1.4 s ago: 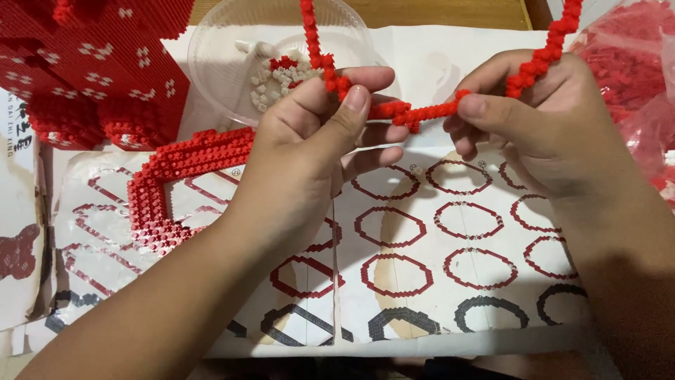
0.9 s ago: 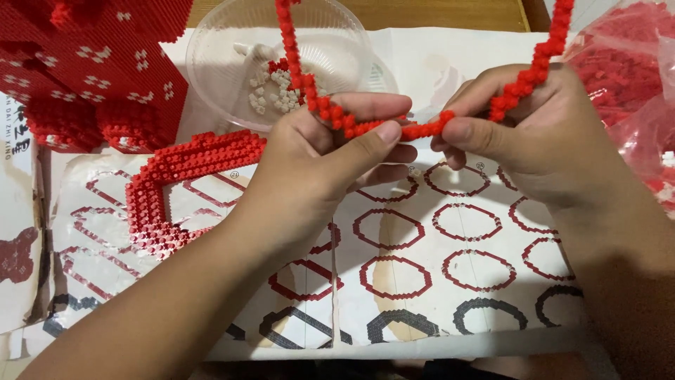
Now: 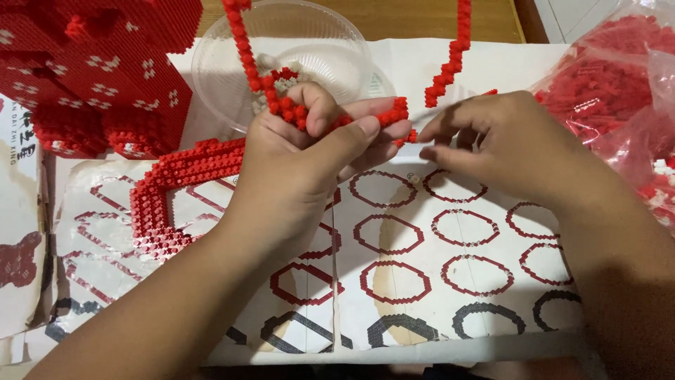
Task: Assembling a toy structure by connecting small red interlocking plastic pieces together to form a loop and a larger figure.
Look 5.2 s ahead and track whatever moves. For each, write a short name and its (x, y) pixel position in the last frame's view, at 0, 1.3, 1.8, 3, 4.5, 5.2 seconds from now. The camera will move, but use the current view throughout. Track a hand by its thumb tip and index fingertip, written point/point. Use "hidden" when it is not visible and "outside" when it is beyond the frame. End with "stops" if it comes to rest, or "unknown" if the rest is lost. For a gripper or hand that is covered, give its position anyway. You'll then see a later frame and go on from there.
red interlocking brick loop: (283, 107) (291, 110) (298, 114) (300, 117) (305, 123) (287, 129)
short red brick strip: (487, 95) (441, 118) (435, 123) (432, 126) (432, 128) (421, 131)
left hand: (370, 123)/(320, 132) (376, 128)/(328, 140) (378, 133)/(334, 145) (382, 137)/(334, 148) (394, 144)/(368, 111) (391, 147)/(349, 144)
right hand: (429, 156)/(421, 142) (441, 134)/(444, 100) (440, 131)/(439, 106) (437, 135)/(436, 112) (438, 130)/(441, 110) (459, 97)/(441, 96)

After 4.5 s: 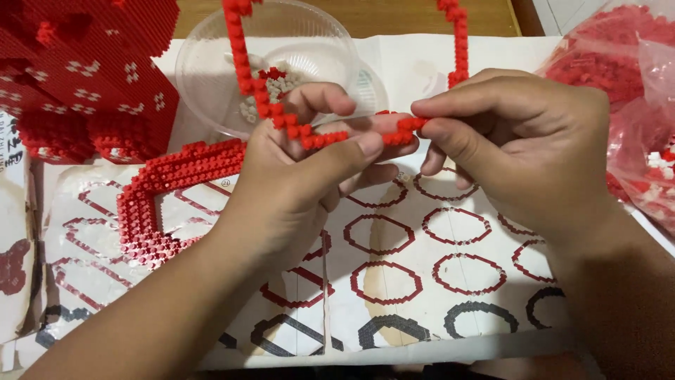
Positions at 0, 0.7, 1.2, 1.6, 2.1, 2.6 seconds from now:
red interlocking brick loop: (285, 122) (268, 129) (260, 123) (255, 121) stops
short red brick strip: (415, 125) (405, 128) (402, 129) (393, 134) stops
left hand: (375, 142)/(348, 109) (373, 145)/(329, 143) (371, 142)/(363, 124) (377, 145)/(373, 115) (374, 141)/(367, 117) (366, 138)/(365, 121)
right hand: (422, 126)/(424, 106) (444, 92)/(426, 92) (440, 105)/(428, 103) (443, 112)/(427, 106) (444, 115)/(421, 107) (445, 119)/(424, 109)

